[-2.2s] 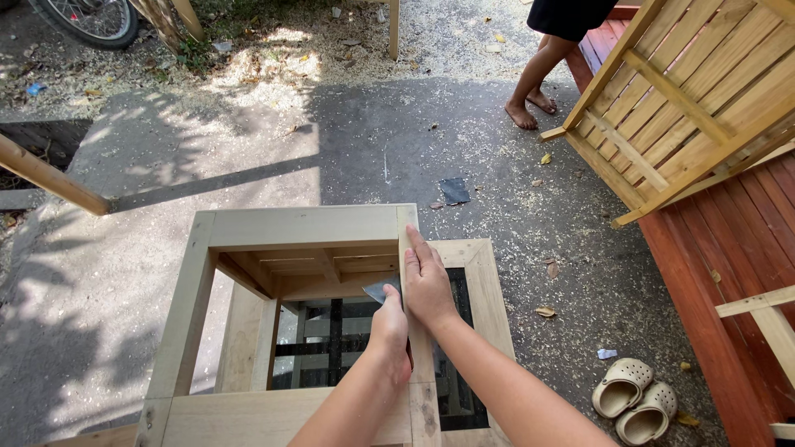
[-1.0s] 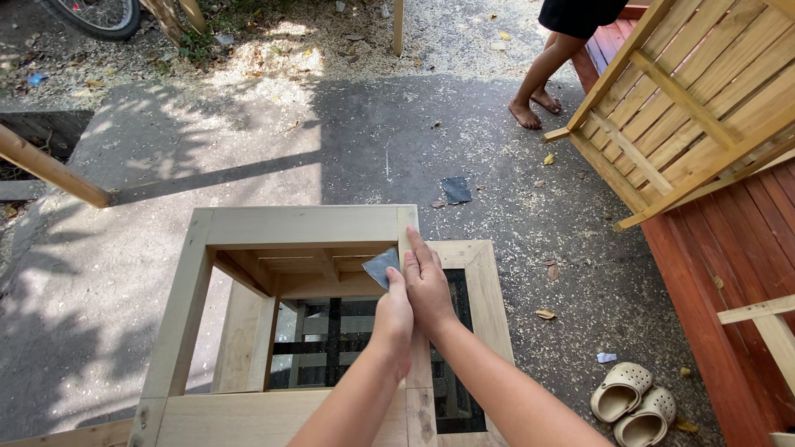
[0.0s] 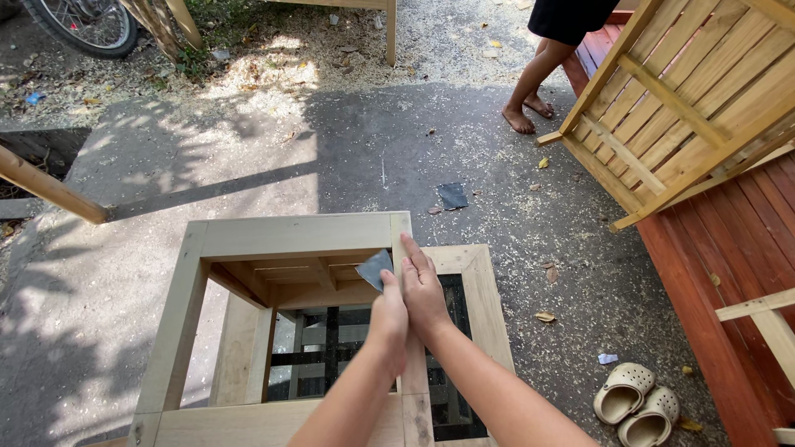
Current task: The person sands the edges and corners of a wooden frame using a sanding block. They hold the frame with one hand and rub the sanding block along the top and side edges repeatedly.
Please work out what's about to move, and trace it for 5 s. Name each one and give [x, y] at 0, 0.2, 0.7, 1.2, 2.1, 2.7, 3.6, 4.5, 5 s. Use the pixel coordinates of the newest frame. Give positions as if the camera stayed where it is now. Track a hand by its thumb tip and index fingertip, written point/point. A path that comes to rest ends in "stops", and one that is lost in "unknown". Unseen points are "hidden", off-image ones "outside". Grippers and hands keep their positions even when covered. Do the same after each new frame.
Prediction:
sandpaper sheet, dark grit with tan backing: [376, 271] [375, 300] [377, 323] [399, 265] [344, 248] [249, 295] [235, 311] [240, 284] [242, 306]
left hand: [389, 280]/[405, 284] [384, 290]/[406, 306] [375, 289]/[398, 308] [360, 233]/[377, 241] [299, 288]/[303, 278] [233, 294]/[221, 267] [240, 272]/[245, 247] [241, 269]/[237, 246] [239, 267]/[225, 242]
right hand: [407, 259]/[401, 234] [408, 262]/[403, 237] [402, 260]/[405, 229] [432, 251]/[419, 242] [353, 243]/[342, 224] [219, 292]/[217, 296] [206, 303]/[236, 276] [214, 295]/[256, 271] [209, 301]/[248, 271]

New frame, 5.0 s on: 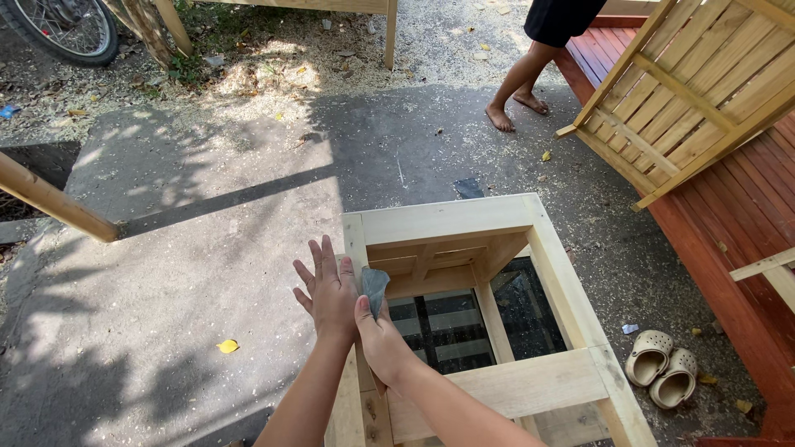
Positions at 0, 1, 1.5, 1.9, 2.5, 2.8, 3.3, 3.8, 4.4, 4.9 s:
sandpaper sheet, dark grit with tan backing: [373, 292] [365, 280] [362, 290] [361, 265] [374, 273] [379, 276] [374, 281] [384, 274] [393, 303] [387, 295]
left hand: [346, 259]/[324, 237] [326, 271]/[304, 254] [290, 286]/[262, 271] [311, 280]/[291, 263] [346, 275]/[330, 256] [348, 272]/[332, 255] [351, 272]/[334, 255] [359, 270]/[334, 250] stops
right hand: [352, 287]/[364, 261] [344, 297]/[366, 263] [330, 301]/[359, 257] [350, 280]/[374, 252] [361, 273]/[343, 281] [368, 277]/[355, 278] [363, 276]/[363, 259] [380, 269]/[351, 281] [383, 260]/[351, 274] [382, 262]/[355, 274]

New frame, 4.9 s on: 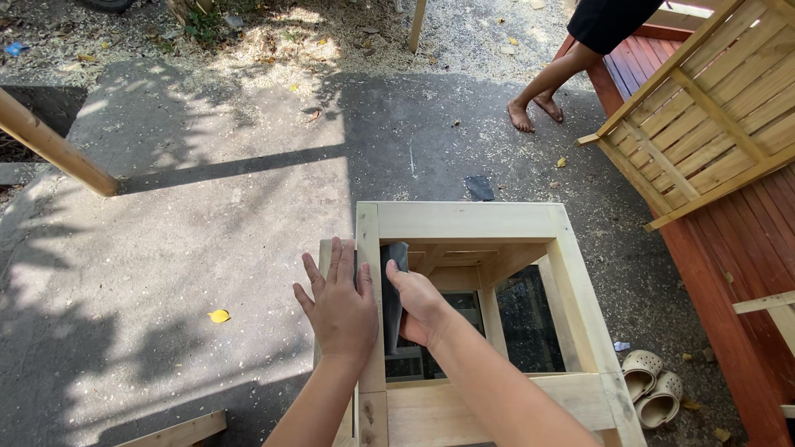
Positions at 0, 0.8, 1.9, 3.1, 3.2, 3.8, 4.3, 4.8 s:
sandpaper sheet, dark grit with tan backing: [394, 296] [390, 293] [379, 282] [329, 218] [301, 315] [294, 308] [294, 293] [292, 283]
left hand: [366, 269]/[348, 242] [365, 269]/[346, 245] [360, 268]/[344, 250] [320, 245]/[320, 206] [336, 294]/[350, 242] [358, 300]/[346, 252] [366, 274]/[345, 238] [362, 265]/[342, 230]
right hand: [393, 261]/[363, 269] [392, 286]/[359, 301] [367, 270]/[383, 247] [491, 210]/[480, 191] [508, 212]/[513, 184] [503, 247]/[509, 208] stops

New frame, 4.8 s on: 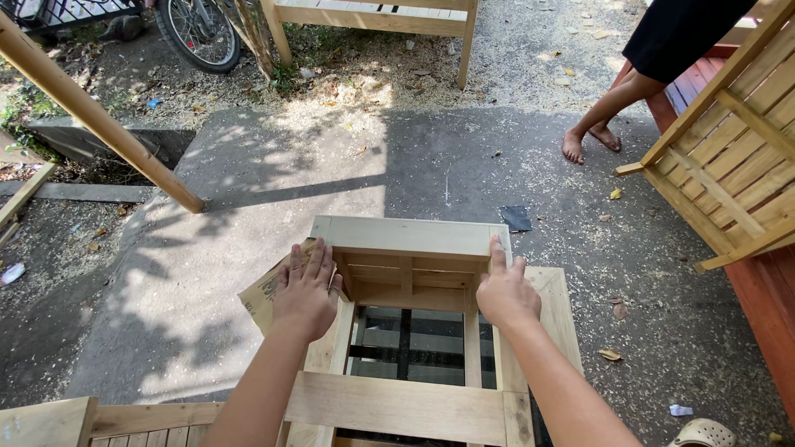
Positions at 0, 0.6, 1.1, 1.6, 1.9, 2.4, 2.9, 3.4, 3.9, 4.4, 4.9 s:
sandpaper sheet, dark grit with tan backing: [273, 288] [278, 292] [279, 287] [281, 292] [266, 346] [269, 342] [276, 311] [297, 244] [307, 257] [274, 345] [321, 244]
left hand: [337, 279]/[326, 247] [339, 285]/[327, 252] [339, 279]/[325, 247] [338, 285]/[325, 252] [327, 345]/[318, 302] [327, 345]/[317, 305] [332, 308]/[318, 268] [349, 232]/[333, 206] [346, 247]/[332, 220] [323, 347]/[306, 306] [343, 239]/[325, 210]
right hand: [485, 276]/[498, 236] [488, 276]/[501, 239] [488, 277]/[501, 240] [489, 278]/[502, 241] [489, 277]/[502, 241] [492, 276]/[505, 241] [490, 277]/[503, 242] [494, 279]/[508, 242] [497, 286]/[508, 248] [495, 277]/[507, 238] [497, 276]/[509, 238]

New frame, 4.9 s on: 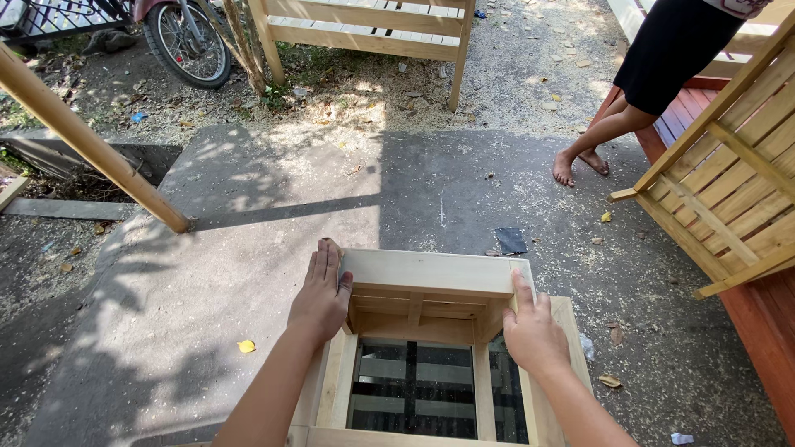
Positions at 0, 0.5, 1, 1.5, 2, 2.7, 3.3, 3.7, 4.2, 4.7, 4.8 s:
sandpaper sheet, dark grit with tan backing: [325, 276] [293, 309] [269, 379] [274, 380] [277, 379] [289, 358] [298, 338] [290, 360] [287, 372] [287, 372] [287, 379]
left hand: [349, 271]/[330, 240] [346, 295]/[330, 262] [330, 388]/[320, 341] [327, 393]/[330, 346] [329, 394]/[330, 347] [334, 371]/[331, 329] [348, 345]/[341, 309] [344, 375]/[340, 333] [341, 385]/[334, 338] [342, 383]/[336, 338] [339, 390]/[334, 345]
right hand: [507, 309]/[519, 271] [506, 315]/[518, 275] [504, 308]/[516, 271] [503, 308]/[514, 272] [502, 307]/[513, 270] [503, 305]/[515, 266] [514, 341]/[529, 296] [517, 360]/[533, 313] stops

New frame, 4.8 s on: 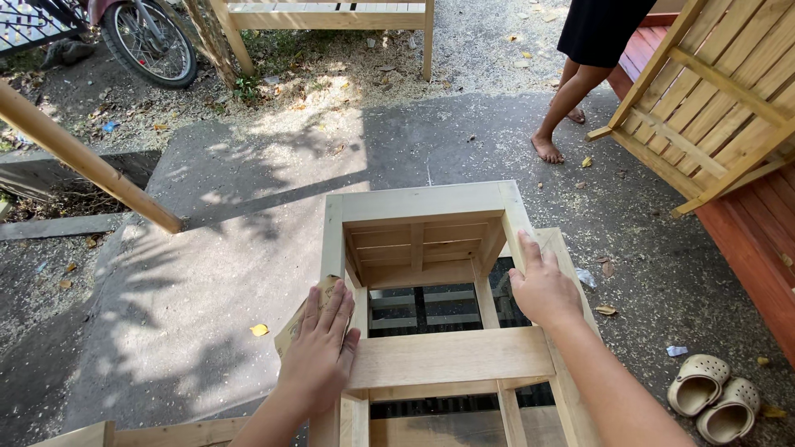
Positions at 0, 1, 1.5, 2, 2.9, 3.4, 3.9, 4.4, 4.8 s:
sandpaper sheet, dark grit with tan backing: [306, 322] [305, 317] [293, 322] [296, 370] [329, 285] [305, 329] [329, 400] [329, 295] [303, 338]
left hand: [356, 324]/[345, 288] [340, 299]/[318, 270] [346, 291]/[321, 262] [357, 346]/[333, 310] [358, 278]/[332, 250] [362, 309]/[341, 275] [357, 408]/[333, 363] [358, 291]/[331, 259] [361, 311]/[340, 276]
right hand: [515, 273]/[526, 232] [506, 280]/[518, 251] [506, 311]/[524, 274] [512, 312]/[528, 273] [519, 312]/[533, 274] stops

